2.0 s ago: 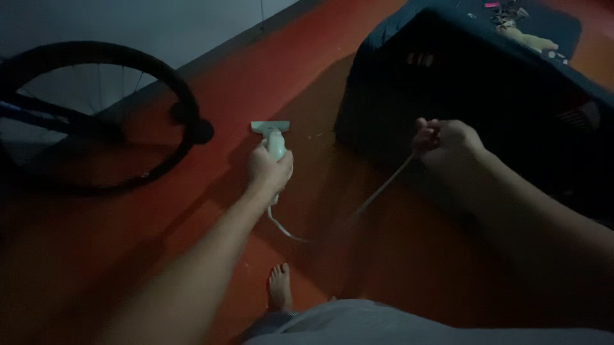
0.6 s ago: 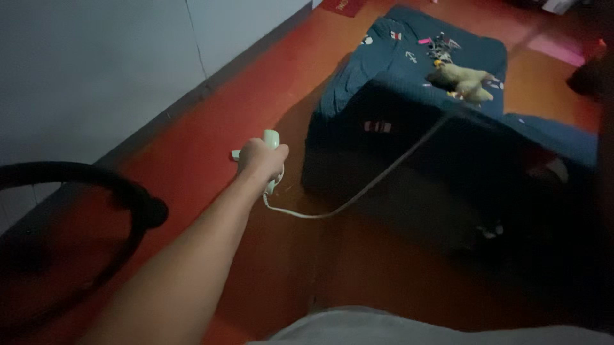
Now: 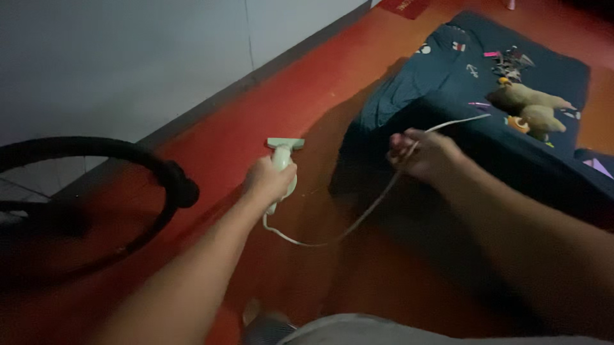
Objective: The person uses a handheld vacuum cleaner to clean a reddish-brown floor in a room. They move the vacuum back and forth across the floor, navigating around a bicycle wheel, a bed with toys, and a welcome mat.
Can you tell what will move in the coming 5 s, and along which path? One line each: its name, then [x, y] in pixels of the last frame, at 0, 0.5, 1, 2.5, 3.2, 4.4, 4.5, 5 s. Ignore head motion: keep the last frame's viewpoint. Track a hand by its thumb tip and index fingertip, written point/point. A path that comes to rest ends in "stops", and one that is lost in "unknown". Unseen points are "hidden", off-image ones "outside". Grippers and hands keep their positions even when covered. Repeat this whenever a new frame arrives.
pale green stick vacuum cleaner: [282, 163] [282, 194] [273, 208] [267, 249] [203, 162] [198, 166] [201, 171] [233, 167]
white vacuum power cord: [374, 204] [360, 208] [357, 212] [372, 234] [329, 179] [324, 189] [324, 190] [329, 194]
left hand: [293, 166]/[282, 167] [300, 205]/[284, 193] [295, 215]/[288, 217] [282, 251]/[268, 253] [214, 157]/[212, 165] [218, 171]/[219, 181] [218, 175]/[221, 191] [245, 173]/[233, 158]
right hand: [409, 136]/[401, 135] [376, 138]/[371, 142] [377, 138]/[372, 143] [392, 149]/[376, 151] [371, 115]/[357, 117] [375, 130]/[361, 129] [376, 131]/[362, 129] [383, 129]/[365, 131]

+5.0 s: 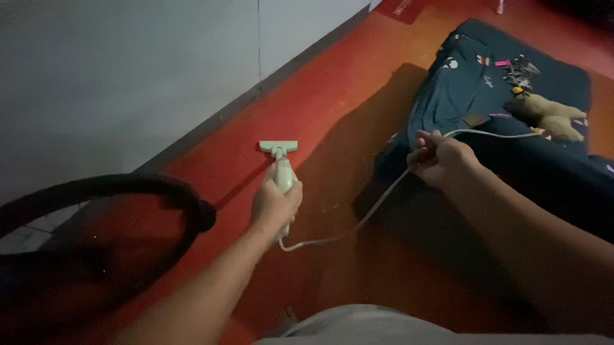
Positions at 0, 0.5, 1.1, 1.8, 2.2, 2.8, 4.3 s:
pale green stick vacuum cleaner: [282, 176] [284, 189] [293, 190] [299, 193] [276, 225] [281, 169] [340, 109]
white vacuum power cord: [379, 201] [380, 199] [383, 204] [385, 215] [375, 218] [366, 203] [395, 169]
left hand: [297, 184]/[280, 167] [298, 204]/[285, 206] [303, 209]/[294, 213] [306, 200]/[299, 202] [281, 238]/[282, 227] [287, 175]/[279, 179] [348, 113]/[334, 112]
right hand: [440, 133]/[418, 135] [439, 137]/[420, 138] [451, 139]/[427, 140] [454, 146]/[438, 144] [451, 147]/[429, 144] [456, 128]/[431, 121] [462, 106]/[441, 102]

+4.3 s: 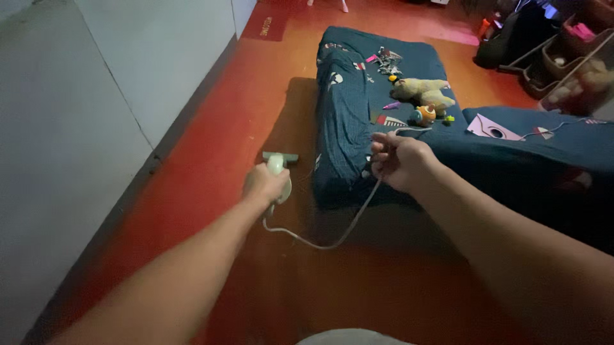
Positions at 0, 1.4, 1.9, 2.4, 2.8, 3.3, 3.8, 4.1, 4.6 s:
pale green stick vacuum cleaner: [277, 170] [263, 227] [259, 259] [239, 220] [220, 189] [221, 182] [229, 182] [223, 154] [236, 173]
white vacuum power cord: [362, 211] [372, 236] [376, 248] [358, 235] [338, 209] [330, 199] [322, 205] [309, 193] [320, 215]
left hand: [288, 171]/[271, 174] [274, 224]/[266, 231] [275, 260]/[262, 266] [251, 218]/[249, 227] [223, 184]/[225, 194] [231, 182]/[231, 195] [238, 195]/[235, 202] [229, 158]/[226, 166] [253, 182]/[246, 191]
right hand: [391, 133]/[372, 135] [396, 132]/[380, 139] [407, 138]/[392, 143] [407, 137]/[397, 141] [398, 127]/[382, 132] [383, 116]/[368, 120] [375, 110]/[359, 111] [376, 110]/[358, 110] [383, 116]/[364, 115]

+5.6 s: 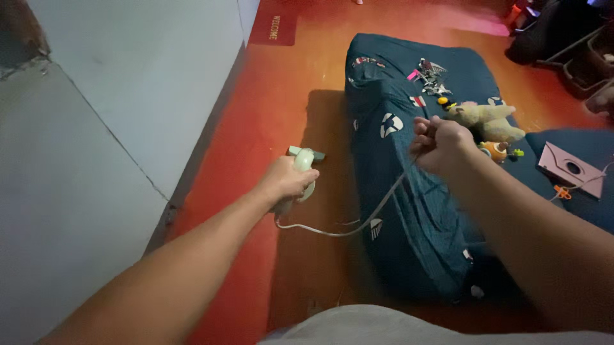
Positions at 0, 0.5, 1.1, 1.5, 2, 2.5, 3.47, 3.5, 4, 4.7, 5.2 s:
pale green stick vacuum cleaner: [303, 169] [316, 141] [313, 132] [320, 125] [321, 127] [319, 109] [296, 140] [297, 138] [291, 135] [274, 147] [271, 163]
white vacuum power cord: [366, 221] [372, 203] [368, 193] [368, 186] [371, 191] [368, 171] [371, 182] [371, 181] [375, 178] [367, 179] [362, 194]
left hand: [315, 174]/[306, 183] [327, 147]/[315, 156] [324, 143]/[316, 134] [332, 134]/[323, 124] [335, 134]/[329, 118] [333, 118]/[323, 110] [308, 148]/[297, 154] [309, 145]/[299, 152] [305, 138]/[295, 145] [280, 154]/[269, 159] [283, 173]/[269, 184]
right hand: [438, 119]/[417, 120] [433, 106]/[412, 107] [427, 96]/[406, 98] [423, 83]/[407, 85] [422, 90]/[411, 93] [411, 90]/[409, 93] [406, 81]/[395, 86] [406, 79]/[395, 84] [413, 82]/[406, 86] [418, 88]/[409, 90] [415, 99]/[402, 94]

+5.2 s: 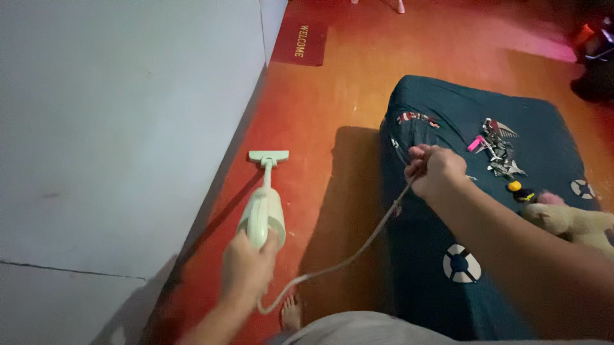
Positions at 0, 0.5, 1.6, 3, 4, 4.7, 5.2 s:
pale green stick vacuum cleaner: [262, 215] [263, 165] [274, 147] [280, 162] [309, 142] [312, 141] [331, 120]
white vacuum power cord: [361, 251] [359, 200] [372, 203] [358, 220] [364, 211] [369, 205] [372, 190]
left hand: [274, 230]/[258, 236] [278, 168]/[271, 164] [283, 154]/[273, 157] [292, 185]/[282, 181] [318, 164]/[309, 162] [318, 167]/[310, 165] [334, 135]/[327, 134]
right hand: [432, 154]/[418, 147] [465, 104]/[470, 99] [438, 133]/[430, 133] [446, 147]/[437, 149] [446, 140]/[439, 140] [450, 138]/[441, 138] [456, 133]/[450, 133]

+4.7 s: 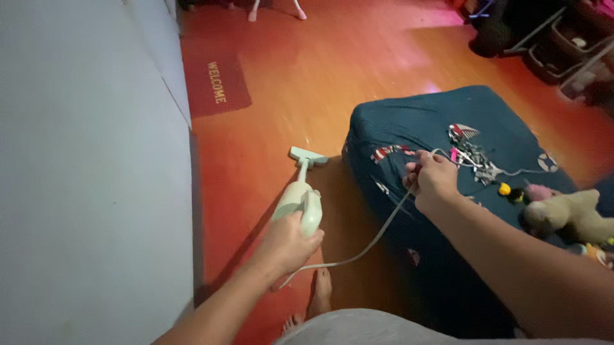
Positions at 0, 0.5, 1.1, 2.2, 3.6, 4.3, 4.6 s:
pale green stick vacuum cleaner: [300, 205] [307, 171] [304, 157] [277, 181] [243, 149] [250, 161] [260, 164]
white vacuum power cord: [374, 241] [370, 224] [369, 218] [379, 227] [359, 196] [364, 206] [371, 212]
left hand: [320, 233]/[306, 230] [318, 188]/[308, 187] [314, 171]/[305, 157] [290, 188]/[278, 193] [249, 141]/[247, 152] [258, 164]/[252, 171] [273, 164]/[267, 172]
right hand: [425, 154]/[416, 154] [428, 147]/[421, 146] [427, 136]/[420, 137] [435, 134]/[427, 134] [433, 139]/[430, 141] [434, 147]/[428, 148] [434, 145]/[430, 145]

